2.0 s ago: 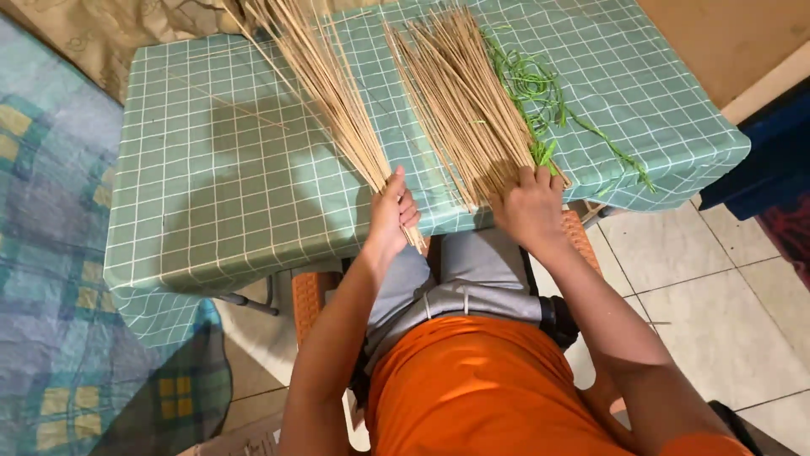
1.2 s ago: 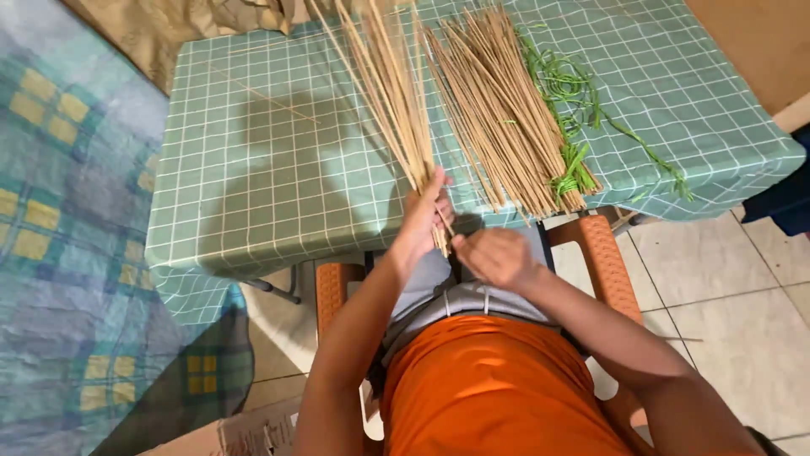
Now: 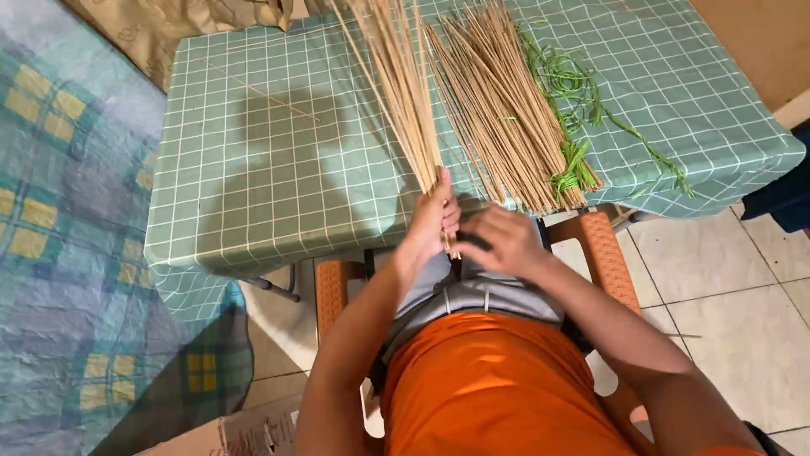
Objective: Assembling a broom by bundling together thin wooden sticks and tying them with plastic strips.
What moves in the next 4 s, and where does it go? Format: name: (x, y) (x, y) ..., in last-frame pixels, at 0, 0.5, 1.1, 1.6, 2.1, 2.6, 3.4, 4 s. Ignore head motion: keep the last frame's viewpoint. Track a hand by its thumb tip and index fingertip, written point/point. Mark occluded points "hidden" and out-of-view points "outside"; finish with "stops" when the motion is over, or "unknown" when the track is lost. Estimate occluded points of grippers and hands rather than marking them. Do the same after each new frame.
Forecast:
bundle of thin wooden sticks: (408, 108) (381, 108) (378, 109) (375, 108) (383, 108) (385, 109) (374, 109) (391, 112)
left hand: (442, 168)/(447, 202) (431, 163)/(430, 193) (440, 165)/(455, 184) (428, 160)/(436, 187) (430, 164)/(427, 192) (433, 164)/(431, 191) stops
right hand: (457, 240)/(465, 228) (536, 184)/(542, 182) (481, 222)/(475, 213) (446, 256)/(445, 227) (526, 187)/(540, 177) (527, 176)/(527, 184) (444, 268)/(441, 244) (466, 227)/(470, 200)

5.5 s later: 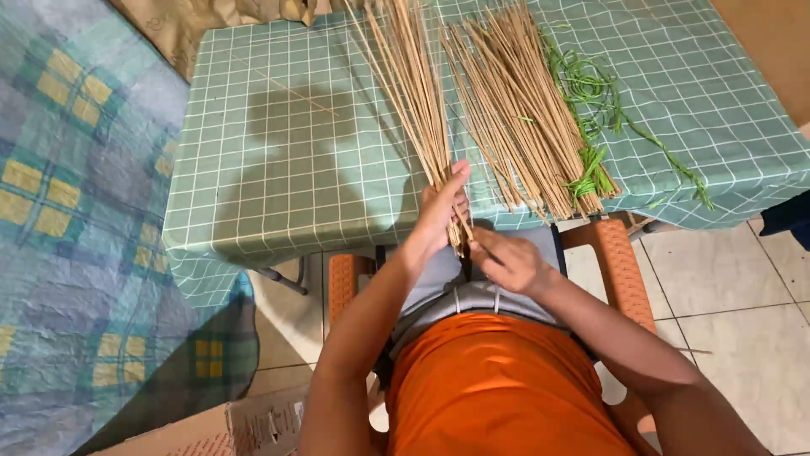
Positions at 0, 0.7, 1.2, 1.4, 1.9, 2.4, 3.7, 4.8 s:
bundle of thin wooden sticks: (420, 105) (401, 104) (419, 107) (396, 106) (402, 108) (412, 112) (418, 106) (399, 106)
left hand: (469, 167)/(473, 180) (448, 159)/(452, 186) (461, 163)/(454, 196) (447, 158)/(440, 189) (448, 161)/(446, 187) (465, 163)/(461, 179) (458, 161)/(456, 190) (458, 162)/(460, 187)
right hand: (474, 250)/(474, 236) (464, 256)/(464, 244) (468, 247)/(478, 224) (502, 208)/(516, 186) (556, 175)/(562, 183) (491, 221)/(487, 217) (461, 255)/(459, 234) (486, 223)/(482, 213)

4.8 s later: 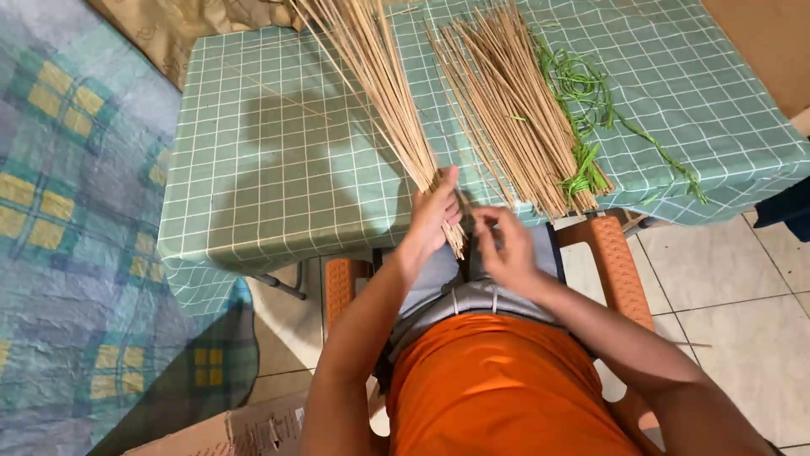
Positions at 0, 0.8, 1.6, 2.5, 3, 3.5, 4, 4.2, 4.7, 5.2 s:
bundle of thin wooden sticks: (391, 110) (384, 119) (395, 119) (385, 110) (391, 116) (394, 119) (400, 115) (405, 114) (336, 155) (339, 174)
left hand: (452, 165)/(454, 189) (427, 159)/(434, 183) (443, 167)/(444, 189) (438, 160)/(440, 189) (440, 160)/(438, 194) (447, 164)/(447, 198) (455, 166)/(457, 203) (463, 177)/(471, 201) (475, 186)/(483, 204) (471, 191)/(473, 196)
right hand: (481, 224)/(477, 214) (468, 274)/(457, 226) (502, 207)/(500, 201) (458, 260)/(457, 248) (463, 267)/(459, 233) (467, 277)/(462, 234) (455, 257)/(470, 233) (457, 241)/(480, 211) (484, 229)/(486, 213) (495, 226)/(495, 202)

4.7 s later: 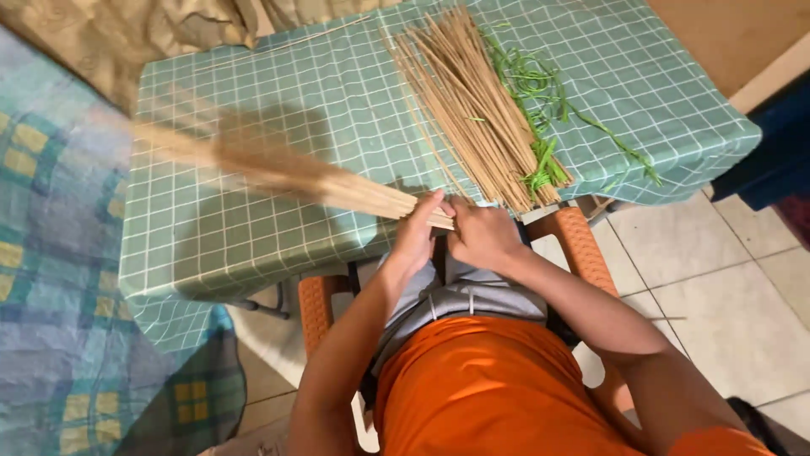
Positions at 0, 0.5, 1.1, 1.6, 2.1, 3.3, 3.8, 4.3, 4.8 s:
bundle of thin wooden sticks: (297, 174) (302, 193) (303, 202) (326, 196) (307, 196) (266, 195) (279, 196) (261, 211) (232, 219)
green plastic strip: (616, 143) (616, 143) (594, 123) (597, 31) (438, 125) (410, 169) (405, 169) (404, 175) (398, 167)
left hand: (441, 192)/(452, 208) (438, 196)/(441, 200) (410, 185)/(419, 186) (408, 186)/(413, 187) (408, 165)/(425, 164) (389, 172)/(401, 168) (381, 172)/(387, 163) stops
right hand: (455, 233)/(456, 216) (464, 229)/(461, 206) (606, 138)/(608, 134) (561, 69)/(576, 52) (458, 184)/(448, 172) (442, 171)/(427, 167) (454, 128)/(441, 136) (447, 210)/(429, 205) (441, 183)/(440, 184)

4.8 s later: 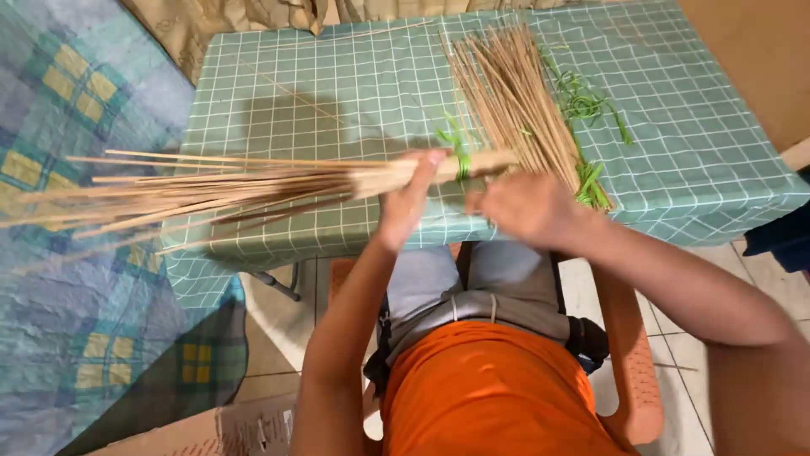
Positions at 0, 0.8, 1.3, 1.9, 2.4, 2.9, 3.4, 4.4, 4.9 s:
bundle of thin wooden sticks: (291, 186) (283, 177) (308, 167) (301, 197) (282, 208) (271, 197) (266, 189) (272, 174) (314, 131)
green plastic strip: (461, 161) (458, 170) (471, 202) (457, 186) (459, 186) (447, 185) (439, 197) (446, 204) (459, 222)
left hand: (441, 162)/(447, 158) (437, 163)/(440, 159) (454, 194)/(458, 194) (431, 176)/(436, 176) (451, 193)/(446, 183) (448, 210)/(438, 192) (437, 217)/(429, 205) (429, 183)/(431, 181) (455, 201)/(436, 192)
right hand: (493, 184)/(491, 187) (483, 227)/(468, 213) (502, 167)/(490, 163) (485, 198)/(478, 195) (461, 199)/(460, 197) (457, 196)/(468, 177) (458, 212)/(454, 205) (468, 208)/(469, 198) (456, 241)/(454, 193)

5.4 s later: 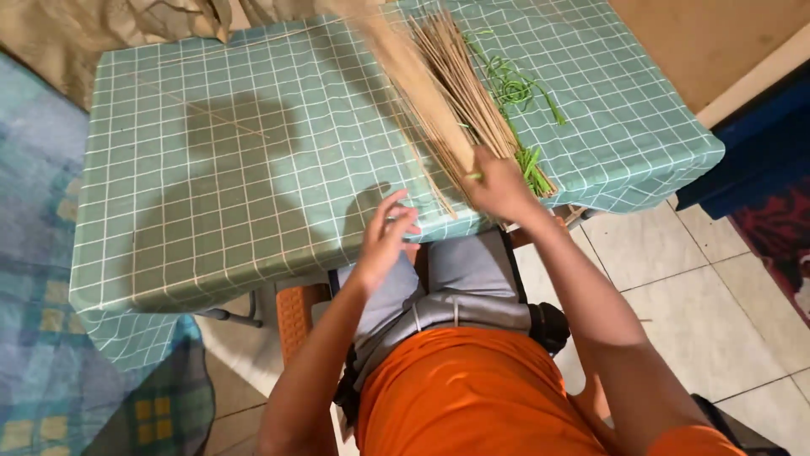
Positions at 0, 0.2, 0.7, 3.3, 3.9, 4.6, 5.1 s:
bundle of thin wooden sticks: (420, 91) (475, 85) (477, 86) (485, 102) stops
green plastic strip: (473, 175) (510, 153) hidden (550, 156) stops
stick bundle with green tie: (489, 111) (496, 110) (511, 108) (502, 99) stops
single thin wooden stick: hidden hidden hidden hidden hidden (418, 172) (364, 167)
left hand: (417, 211)/(405, 191) (403, 204)/(399, 193) (402, 209)/(401, 200) (355, 194)/(359, 191) (374, 205)/(378, 203) (413, 191)/(427, 198) (372, 184)/(389, 188)
right hand: (461, 189)/(468, 170) (488, 165)/(499, 158) (506, 160)/(517, 143) unknown

